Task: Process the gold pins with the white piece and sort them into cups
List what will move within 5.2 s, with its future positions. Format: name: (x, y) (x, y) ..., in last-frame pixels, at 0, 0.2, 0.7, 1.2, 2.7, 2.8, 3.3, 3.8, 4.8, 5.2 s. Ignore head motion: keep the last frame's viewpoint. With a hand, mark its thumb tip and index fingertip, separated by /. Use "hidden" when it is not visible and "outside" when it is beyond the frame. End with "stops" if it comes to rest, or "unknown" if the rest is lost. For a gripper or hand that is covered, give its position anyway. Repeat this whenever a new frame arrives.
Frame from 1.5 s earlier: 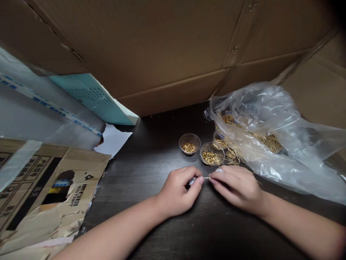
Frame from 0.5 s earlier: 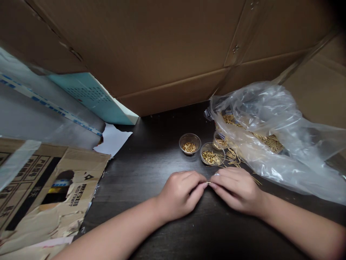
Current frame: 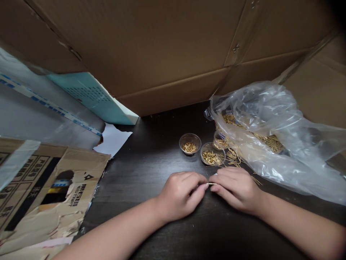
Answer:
white paper piece: hidden (192, 189) (191, 187) (192, 188) (190, 187) (191, 187) (191, 183) (188, 172) hidden hidden
white paper piece: (216, 175) (216, 172) (218, 172) (218, 173) (218, 172) (216, 172) (239, 174) (245, 189) (245, 187) (247, 186)
gold pin: (211, 183) (212, 182) (208, 180) (209, 181) (208, 180) (207, 180) (228, 177) hidden hidden hidden
left hand: (207, 187)/(208, 188) (206, 186)/(207, 186) (205, 184)/(205, 183) (206, 185)/(205, 184) (205, 184)/(206, 184) (205, 184)/(206, 182) (203, 180)/(204, 181) (197, 170)/(199, 169) (219, 135)/(220, 136) (224, 139)/(225, 137)
right hand: (213, 187)/(210, 186) (214, 188)/(208, 180) (213, 183)/(211, 184) (213, 182)/(210, 183) (213, 181)/(208, 180) (213, 183)/(208, 181) (235, 183)/(232, 180) (239, 194)/(234, 190) (243, 197)/(234, 192) (246, 195)/(236, 189)

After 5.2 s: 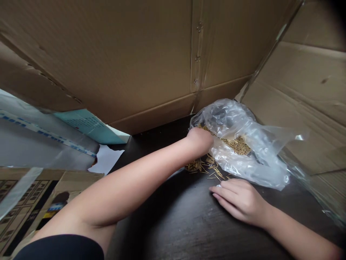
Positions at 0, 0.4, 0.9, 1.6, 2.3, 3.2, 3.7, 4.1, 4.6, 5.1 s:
white paper piece: hidden hidden (174, 188) (175, 192) (177, 195) hidden hidden hidden hidden (186, 184)
white paper piece: (218, 186) (219, 185) (220, 192) (207, 190) (196, 188) (193, 186) (196, 190) (200, 192) (200, 185) (206, 185)
gold pin: hidden hidden (191, 181) (189, 184) (190, 189) (190, 185) (193, 189) (196, 190) (196, 184) (201, 183)
left hand: (201, 149)/(203, 147) (200, 147)/(200, 148) (189, 182)/(190, 186) (186, 187)/(186, 192) (187, 192)/(187, 197) (188, 189)/(191, 191) (188, 183)/(187, 178) (193, 161)/(195, 164) (193, 158)/(191, 162) (193, 185)/(195, 186)
right hand: (218, 194)/(211, 191) (217, 193)/(210, 190) (210, 191)/(203, 182) (200, 185)/(189, 177) (196, 187)/(192, 189) (195, 186)/(190, 187) (196, 189)/(197, 197) (200, 191)/(198, 196) (201, 186)/(197, 190) (205, 184)/(197, 181)

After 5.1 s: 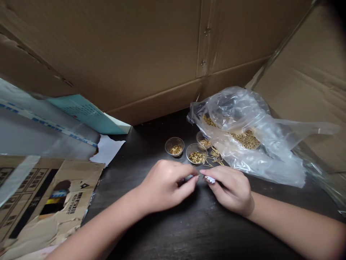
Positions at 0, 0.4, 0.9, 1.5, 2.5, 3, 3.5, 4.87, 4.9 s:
white paper piece: (188, 178) (178, 189) (182, 182) (193, 183) (192, 182) (192, 181) (188, 183) (191, 184) (191, 184)
white paper piece: (210, 180) (203, 188) (207, 184) (204, 180) (202, 182) (202, 181) (204, 176) (203, 181) (203, 181)
gold pin: (205, 177) (198, 186) (200, 182) (198, 178) (196, 180) (196, 180) (198, 178) (197, 181) (197, 181)
left hand: (196, 179)/(198, 180) (197, 188)/(197, 193) (194, 180)/(197, 185) (198, 181)/(194, 182) (195, 183)/(194, 182) (194, 182)/(195, 182) (192, 182)/(191, 187) (197, 181)/(195, 189) (197, 181)/(195, 189)
right hand: (209, 178)/(201, 174) (204, 190)/(195, 184) (202, 184)/(199, 187) (201, 180)/(198, 183) (200, 182)/(197, 185) (199, 181)/(196, 184) (201, 180)/(202, 186) (200, 183)/(202, 190) (200, 182)/(202, 190)

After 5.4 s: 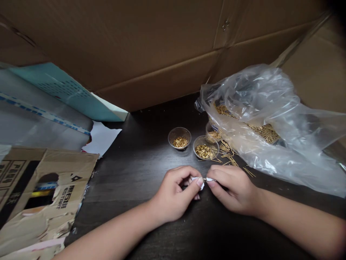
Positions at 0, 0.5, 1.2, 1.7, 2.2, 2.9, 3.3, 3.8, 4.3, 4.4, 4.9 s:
white paper piece: (198, 183) (199, 185) hidden hidden hidden (185, 183) (190, 182) (203, 179) (205, 184) (204, 184) (202, 185)
white paper piece: (210, 180) (207, 182) (214, 174) (212, 174) (211, 175) (221, 178) (219, 179) (221, 176) (219, 178) stops
gold pin: (205, 179) (203, 181) (207, 174) (206, 175) (205, 175) (214, 176) (210, 178) (211, 174) (210, 176) (209, 176) (209, 180)
left hand: (206, 180)/(202, 187) (199, 185)/(203, 190) (182, 165)/(189, 165) (178, 137)/(179, 142) (179, 141)/(180, 146) (206, 178)/(204, 182) (206, 179)/(206, 182) (208, 177)/(201, 178) (209, 182)/(208, 179) (208, 183)/(207, 182) (206, 181)/(204, 184)
right hand: (210, 182)/(212, 191) (208, 185)/(211, 195) (212, 176)/(214, 185) (211, 178)/(214, 188) (211, 177)/(215, 187) (217, 178)/(211, 176) (215, 179)/(210, 182) (215, 177)/(213, 182) (213, 179)/(212, 183) (212, 179)/(211, 184) (214, 180)/(209, 181)

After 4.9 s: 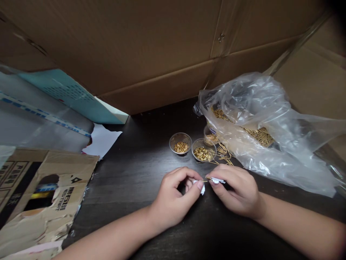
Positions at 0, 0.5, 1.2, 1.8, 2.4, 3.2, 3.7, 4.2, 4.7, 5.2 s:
white paper piece: (200, 186) (206, 191) (207, 191) (207, 188) (208, 188) (197, 181) (197, 183) (196, 182) (195, 183) (195, 187)
white paper piece: (217, 181) (214, 185) (217, 185) (219, 182) (217, 180) (214, 175) (210, 177) (209, 176) (206, 177) (205, 179)
gold pin: (207, 181) (207, 182) (210, 183) (211, 181) (209, 176) (206, 177) (203, 179) (202, 179) (200, 179) (200, 182)
left hand: (204, 182)/(202, 185) (209, 186)/(206, 188) (212, 187)/(209, 186) (212, 185)/(205, 184) (214, 183)/(209, 184) (199, 179)/(200, 182) (199, 181)/(200, 184) (198, 181)/(200, 183) (196, 182)/(197, 185) (198, 184)/(197, 189)
right hand: (212, 181)/(207, 182) (211, 184)/(206, 184) (216, 179)/(209, 183) (214, 179)/(211, 184) (212, 178)/(210, 183) (210, 176)/(215, 186) (207, 177)/(216, 189) (206, 177)/(216, 188) (204, 179)/(215, 189) (204, 181)/(210, 190)

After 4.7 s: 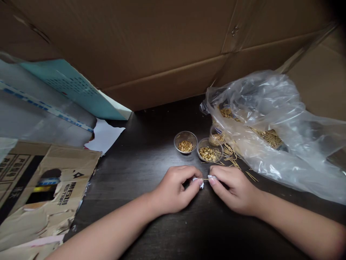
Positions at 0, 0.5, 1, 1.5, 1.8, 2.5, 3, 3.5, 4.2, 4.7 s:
white paper piece: (200, 183) (200, 188) (201, 186) (199, 188) (199, 183) (192, 179) (189, 172) (191, 175) (194, 178) (196, 178)
gold pin: (205, 179) (206, 182) (204, 182) (204, 184) (206, 181) (203, 177) (291, 137) hidden hidden hidden
left hand: (201, 182)/(202, 186) (203, 184)/(202, 189) (201, 185)/(203, 189) (202, 187)/(201, 192) (205, 184)/(206, 184) (202, 178)/(203, 180) (196, 170)/(198, 171) (199, 173)/(200, 177) (200, 177)/(203, 181) (201, 176)/(203, 180)
right hand: (210, 180)/(221, 190) (209, 182)/(216, 191) (208, 182)/(217, 192) (208, 186)/(214, 195) (210, 183)/(212, 192) (212, 181)/(203, 176) (311, 151)/(296, 146) (263, 125)/(248, 124) (221, 139)/(220, 143) (222, 137)/(220, 140)

